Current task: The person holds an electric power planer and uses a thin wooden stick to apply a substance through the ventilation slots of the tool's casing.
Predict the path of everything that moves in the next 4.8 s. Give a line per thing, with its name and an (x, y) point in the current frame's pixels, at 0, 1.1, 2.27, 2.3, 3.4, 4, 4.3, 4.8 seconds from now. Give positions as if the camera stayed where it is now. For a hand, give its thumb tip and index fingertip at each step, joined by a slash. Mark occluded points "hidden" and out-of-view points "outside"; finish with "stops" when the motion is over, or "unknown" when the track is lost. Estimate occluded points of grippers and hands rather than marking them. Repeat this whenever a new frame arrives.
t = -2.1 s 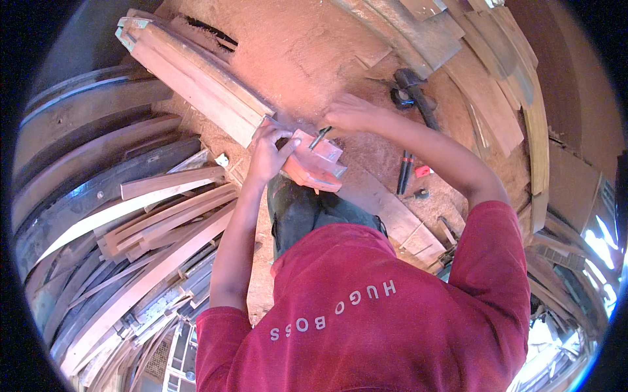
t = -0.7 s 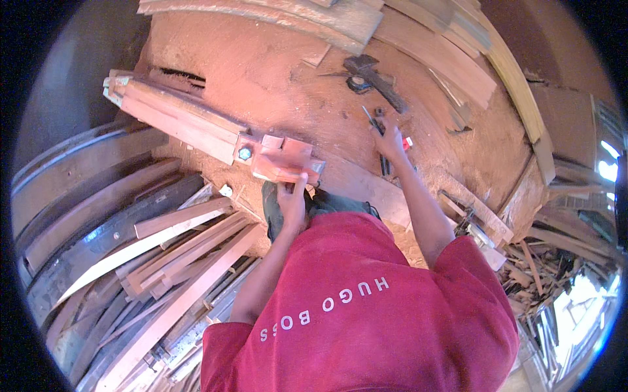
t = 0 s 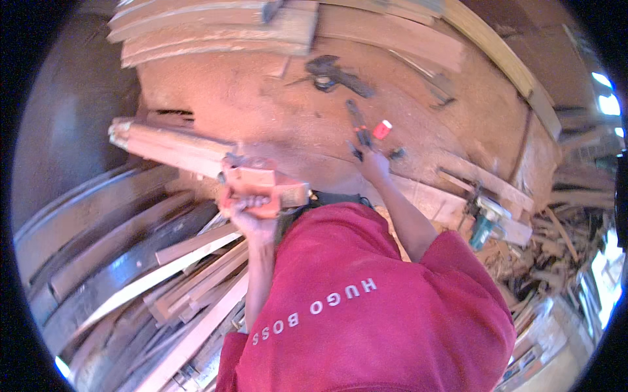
orange electric power planer: (258, 186) (196, 181) (169, 216) (169, 215) (168, 218) (171, 215) stops
thin wooden stick: hidden hidden (201, 262) (201, 261) (191, 232) (213, 233) stops
left hand: (242, 197)/(241, 197) (176, 200)/(174, 182) (161, 250)/(159, 229) (161, 249)/(158, 225) (165, 251)/(153, 221) (166, 249)/(156, 220) stops
right hand: (354, 159)/(360, 152) (390, 177)/(391, 164) (187, 266)/(189, 256) (186, 265)/(188, 255) (186, 250)/(184, 241) (195, 244)/(194, 234) stops

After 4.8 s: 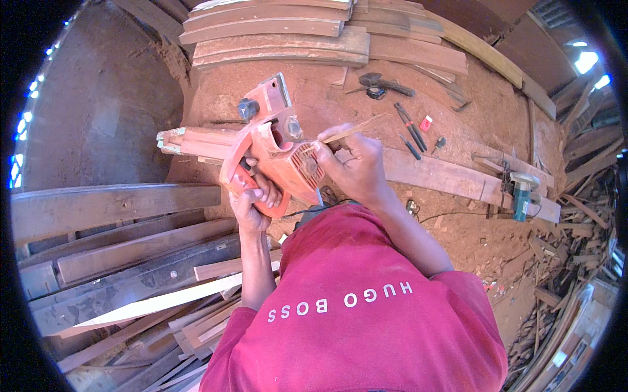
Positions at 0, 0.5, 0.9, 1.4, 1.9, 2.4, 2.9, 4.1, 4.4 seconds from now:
thin wooden stick: (343, 133) (342, 130) (345, 128) (345, 135) (337, 130) (332, 126) (338, 131) (331, 148) (334, 151)
right hand: (318, 149)/(323, 137) (316, 147)/(320, 137) (322, 145)/(325, 135) (321, 150)/(324, 140) (318, 148)/(320, 137) (314, 149)/(315, 141) (316, 150)/(318, 141) (317, 159)/(321, 150) (314, 164)/(318, 156)

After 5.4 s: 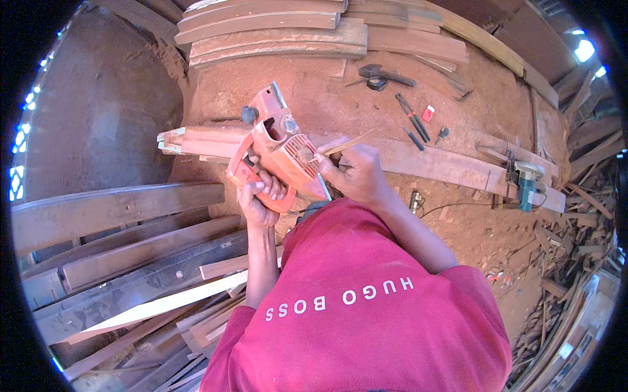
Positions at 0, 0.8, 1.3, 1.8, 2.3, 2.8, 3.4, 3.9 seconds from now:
thin wooden stick: (343, 146) (333, 147) (344, 132) (334, 147) (350, 148) (335, 142) (334, 151) (342, 133)

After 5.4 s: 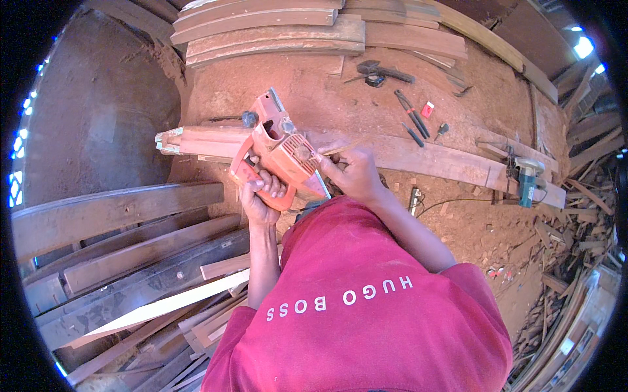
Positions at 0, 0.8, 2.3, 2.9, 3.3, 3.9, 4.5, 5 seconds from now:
thin wooden stick: (339, 150) (335, 154) (342, 140) (332, 148) (328, 132) (345, 125) (336, 128) (337, 126)
left hand: (259, 181)/(262, 185) (259, 181)/(261, 189) (260, 180)/(262, 186) (259, 179)/(262, 181) (262, 181)/(265, 169) (260, 182)/(263, 184) (258, 184)/(259, 191) (259, 186)/(266, 165)
right hand: (324, 160)/(324, 153) (316, 164)/(315, 155) (323, 157)/(324, 149) (326, 157)/(326, 149) (319, 156)/(321, 148) (329, 140)/(329, 134) (317, 143)/(318, 134) (318, 141)/(321, 134)

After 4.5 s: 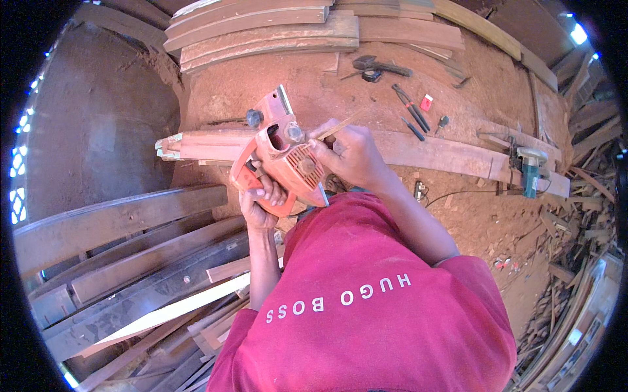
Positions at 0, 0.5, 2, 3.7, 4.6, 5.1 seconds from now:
thin wooden stick: (334, 128) (334, 126) (333, 115) (359, 122) (350, 126) (345, 125)
left hand: (259, 188)/(260, 195) (260, 190)/(266, 168) (265, 191)/(266, 164) (263, 192)/(265, 190) (265, 192)/(269, 170) (268, 192)/(266, 164)
right hand: (314, 145)/(316, 135) (316, 143)/(318, 135) (323, 142)/(323, 135) (348, 134)/(341, 128) (336, 141)/(336, 133) (333, 143)/(332, 134)

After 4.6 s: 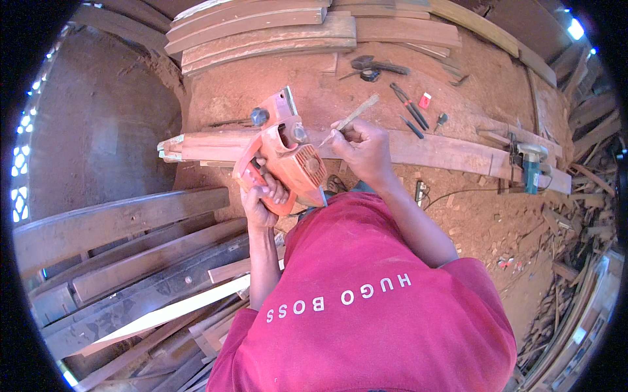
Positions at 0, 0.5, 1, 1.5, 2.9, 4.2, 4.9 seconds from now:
orange electric power planer: (282, 157) (283, 156) (284, 158) (284, 156) (282, 156) (275, 157) (268, 156)
thin wooden stick: (347, 121) (342, 120) (348, 112) (336, 124) (334, 122) (356, 138) (347, 165)
left hand: (264, 187)/(268, 166) (267, 187)/(265, 161) (268, 189)/(267, 161) (268, 188)/(265, 160) (266, 186)/(266, 177) (251, 188)/(255, 194) (243, 193)/(250, 194)
right hand: (334, 136)/(334, 127) (331, 138)/(330, 130) (335, 130)/(334, 121) (325, 141)/(325, 132) (319, 140)/(320, 134) (340, 147)/(341, 139) (323, 168)/(326, 156)

